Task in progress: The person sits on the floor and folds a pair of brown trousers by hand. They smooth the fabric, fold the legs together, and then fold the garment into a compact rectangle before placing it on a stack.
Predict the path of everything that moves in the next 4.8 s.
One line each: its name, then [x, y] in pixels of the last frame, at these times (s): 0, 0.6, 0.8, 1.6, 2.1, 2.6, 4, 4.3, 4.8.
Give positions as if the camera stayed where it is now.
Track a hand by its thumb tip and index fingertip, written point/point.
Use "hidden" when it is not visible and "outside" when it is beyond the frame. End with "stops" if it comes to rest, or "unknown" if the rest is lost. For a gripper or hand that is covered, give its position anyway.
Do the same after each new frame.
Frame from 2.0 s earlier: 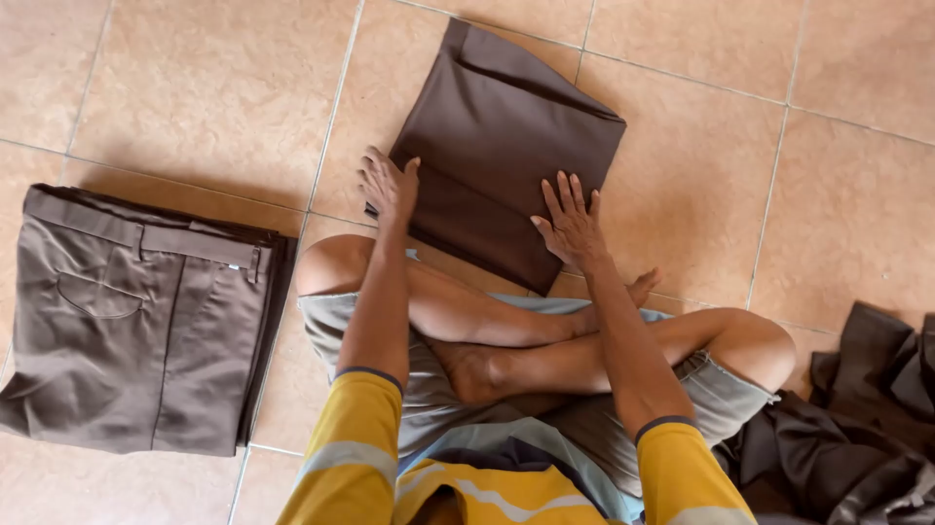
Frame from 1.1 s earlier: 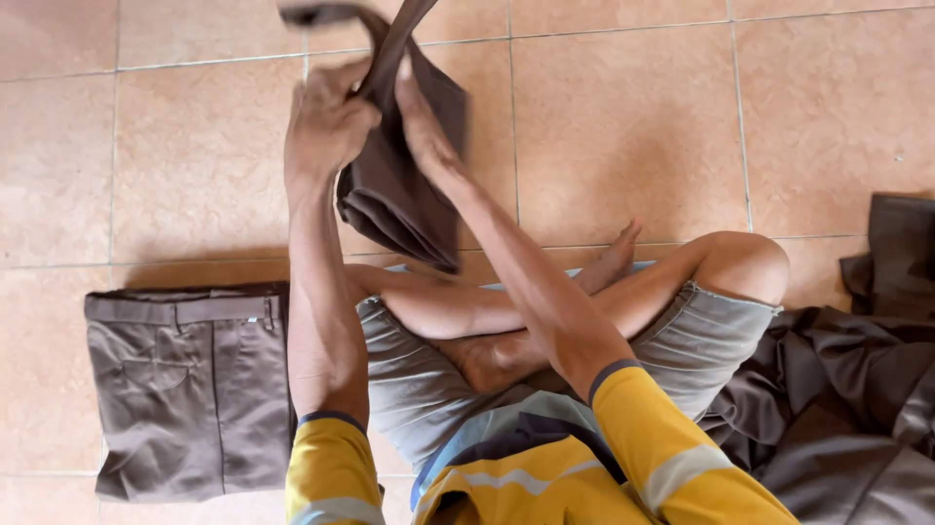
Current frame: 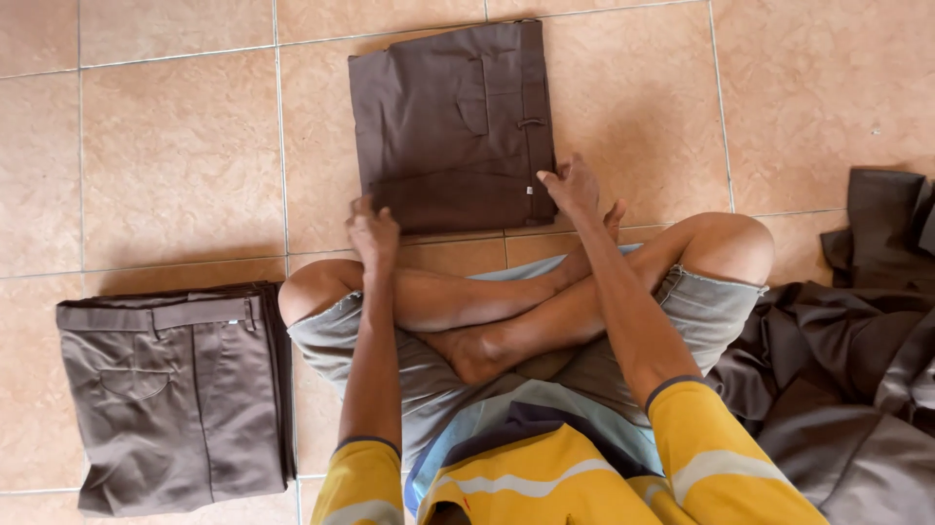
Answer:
brown trousers: [453, 128] [464, 137] [484, 139] [493, 129] [497, 130] [497, 133] [488, 130] [437, 141] [429, 138]
left hand: [382, 210]/[373, 196] [412, 230]/[397, 223] [426, 213]/[421, 224] [388, 174]/[383, 175] [387, 169]/[381, 168] [383, 179]/[374, 179] [448, 215]/[430, 210] [352, 187]/[328, 180] [428, 194]/[367, 168]
right hand: [541, 174]/[559, 168] [567, 170]/[581, 165] [544, 172]/[557, 142] [490, 216]/[516, 176] [492, 218]/[519, 178] [491, 220]/[518, 180] [491, 235]/[494, 237] [504, 219]/[502, 221] [537, 166]/[551, 167]

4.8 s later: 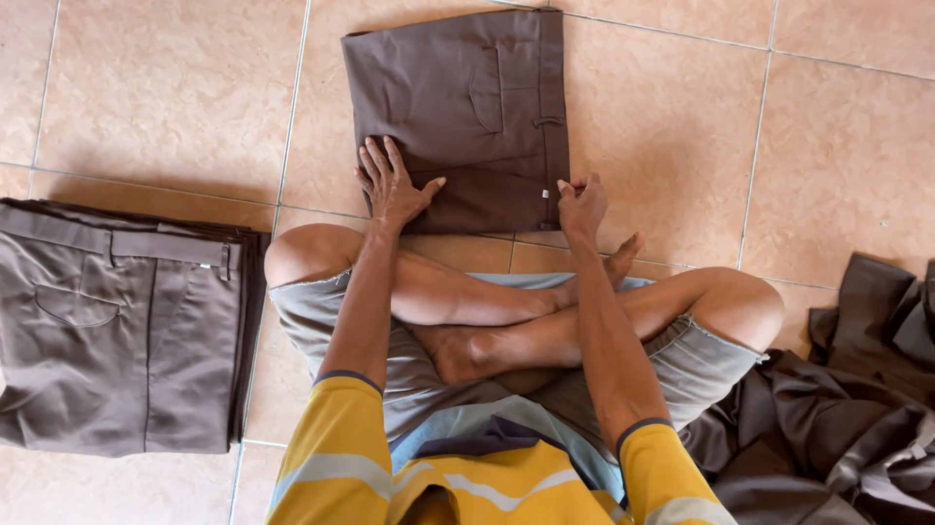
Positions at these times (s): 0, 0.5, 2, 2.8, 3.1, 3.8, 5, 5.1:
brown trousers: [460, 124] [474, 141] [477, 135] [502, 146] [507, 148] [504, 144] [392, 138] [318, 147]
left hand: [446, 183]/[388, 139] [447, 181]/[392, 131] [457, 176]/[414, 122] [469, 215]/[459, 168] [450, 187]/[441, 163] [425, 170]/[389, 151] [254, 199]/[235, 193] [165, 239]/[143, 241]
right hand: [562, 181]/[575, 186] [554, 207]/[566, 210] [510, 172]/[535, 136] [529, 190]/[553, 164] [535, 191]/[557, 163] [544, 186]/[612, 168] [454, 101]/[465, 78] [374, 100]/[383, 77]

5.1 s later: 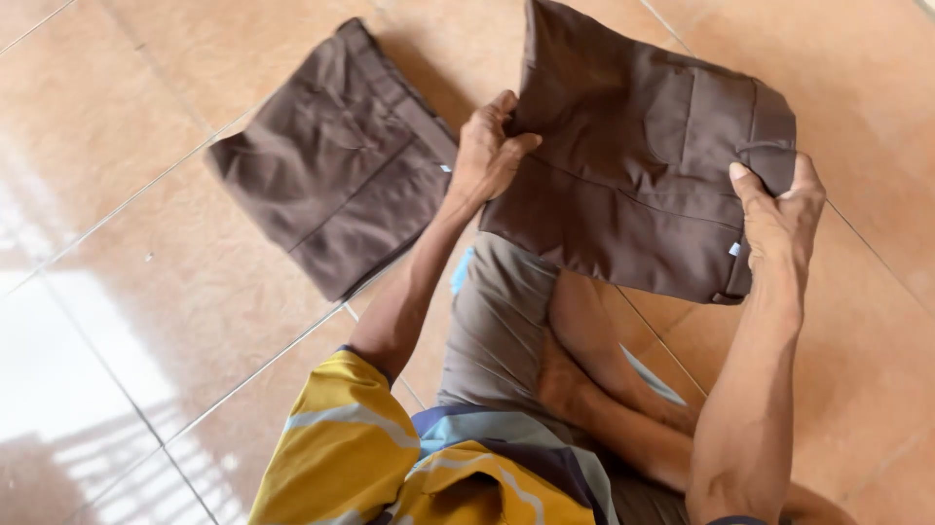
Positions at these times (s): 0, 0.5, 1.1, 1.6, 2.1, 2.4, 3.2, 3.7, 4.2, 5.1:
brown trousers: [646, 160] [285, 104] [314, 147] [322, 141] [360, 153] stops
left hand: [534, 140]/[524, 130] [207, 162]/[159, 196] [296, 234]/[254, 232] [326, 233]/[291, 220] [442, 185]/[404, 153] [637, 201]/[624, 150] outside outside outside outside
right hand: [738, 167]/[759, 158] [413, 35]/[428, 13] [429, 139]/[423, 97] [414, 150]/[416, 113] [573, 138]/[610, 110] [785, 276]/[853, 276] outside outside outside outside

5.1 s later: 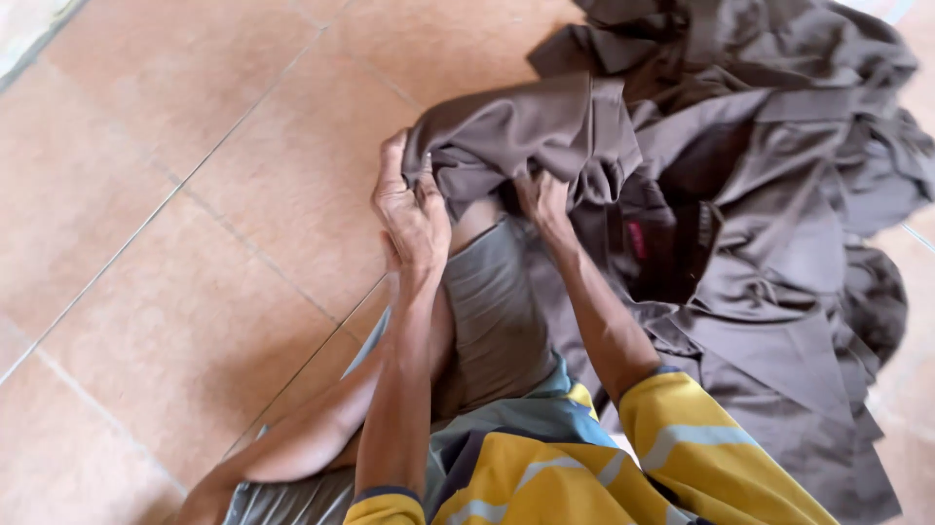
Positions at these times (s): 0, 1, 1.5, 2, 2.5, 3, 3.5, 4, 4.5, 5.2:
brown trousers: [533, 146] [236, 293] [231, 291] [168, 380] [188, 335] [195, 325] [232, 293] [206, 322] [253, 313] [241, 345]
left hand: [420, 154]/[418, 130] [335, 327]/[283, 337] [250, 353]/[251, 338] [284, 360]/[223, 364] [232, 380]/[214, 365] [221, 381]/[210, 389] [204, 344]/[201, 358] [349, 294]/[345, 285] [228, 344]/[150, 345] [176, 425]/[176, 432]
right hand: [519, 156]/[532, 164] [279, 242]/[301, 186] [293, 291]/[310, 250] [251, 296]/[201, 264] [333, 320]/[327, 317] [280, 310]/[273, 306] [337, 251]/[339, 230] [268, 300]/[264, 231] [350, 249]/[344, 243] [277, 207]/[285, 195]

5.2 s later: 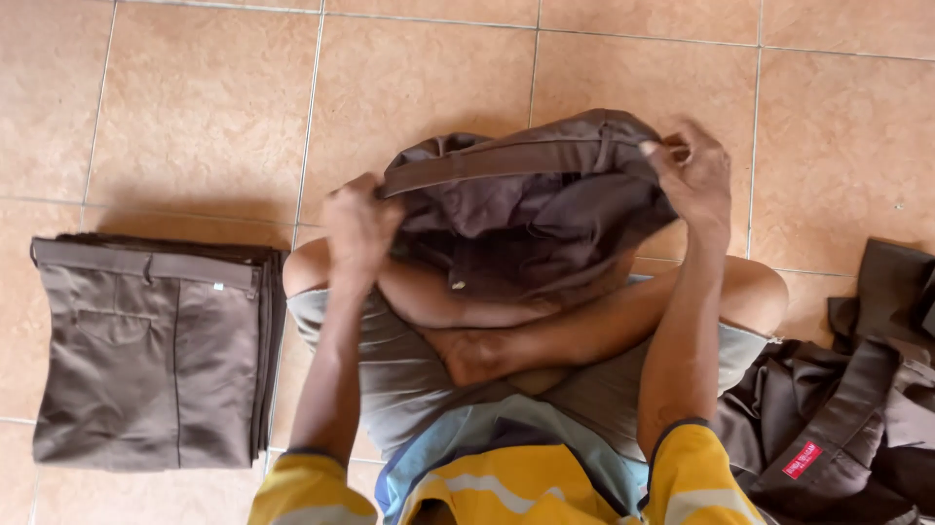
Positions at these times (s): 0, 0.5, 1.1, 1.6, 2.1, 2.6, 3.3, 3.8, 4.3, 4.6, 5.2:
brown trousers: [523, 204] [525, 197] [522, 194] [518, 199] [505, 181] [480, 190] [479, 187] [560, 200] [558, 172] [480, 128] [516, 121]
left hand: [394, 191]/[386, 195] [598, 166]/[588, 131] [487, 232]/[468, 214] [597, 209]/[608, 155] [421, 143]/[420, 142] [351, 172]/[355, 174] [362, 151]/[362, 151] [648, 140]/[660, 133] [592, 90]/[596, 56] [361, 67]/[358, 88] [307, 147]/[301, 156]
right hand: [647, 143]/[657, 140] [569, 198]/[565, 192] [594, 192]/[610, 168] [597, 201]/[604, 184] [589, 196]/[587, 191] [600, 185]/[624, 165] [577, 255]/[580, 250] [662, 177]/[662, 161] [605, 157]/[634, 145] [463, 256]/[476, 213] [561, 217]/[572, 182]

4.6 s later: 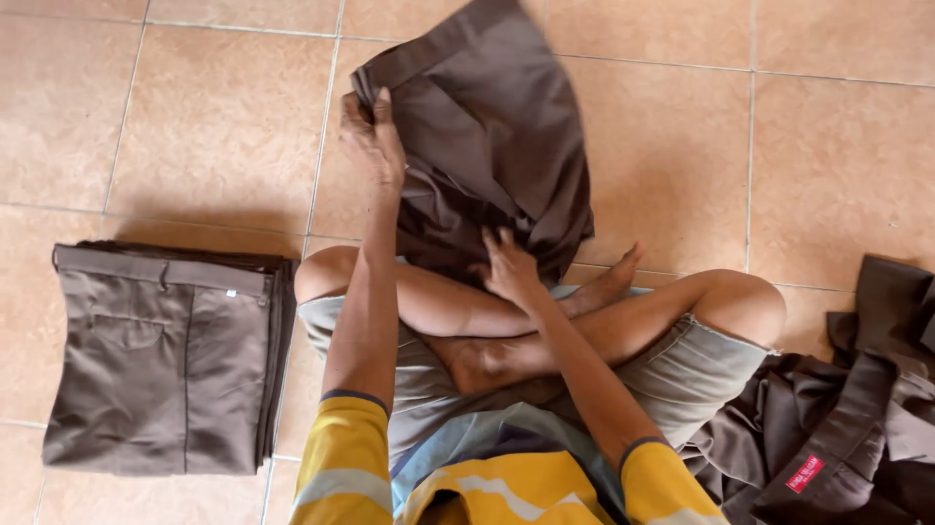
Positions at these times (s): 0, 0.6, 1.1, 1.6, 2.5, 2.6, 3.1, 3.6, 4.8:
brown trousers: [489, 146] [523, 140] [534, 149] [532, 161] [535, 156] [531, 162] [545, 164] [547, 178] [565, 170]
left hand: [380, 89]/[376, 107] [324, 162]/[318, 170] [298, 177]/[284, 181] [303, 177]/[291, 182] [305, 185]/[297, 192] [305, 185]/[297, 196] [308, 187]/[297, 203] [312, 189]/[303, 203] [540, 221]/[527, 161]
right hand: [471, 268]/[484, 227] [566, 231]/[577, 198] [665, 198]/[667, 191] [516, 267]/[515, 256] [703, 195]/[704, 188] [685, 217]/[685, 214] [691, 224]/[682, 220] [554, 244]/[560, 236] [581, 203]/[575, 202]

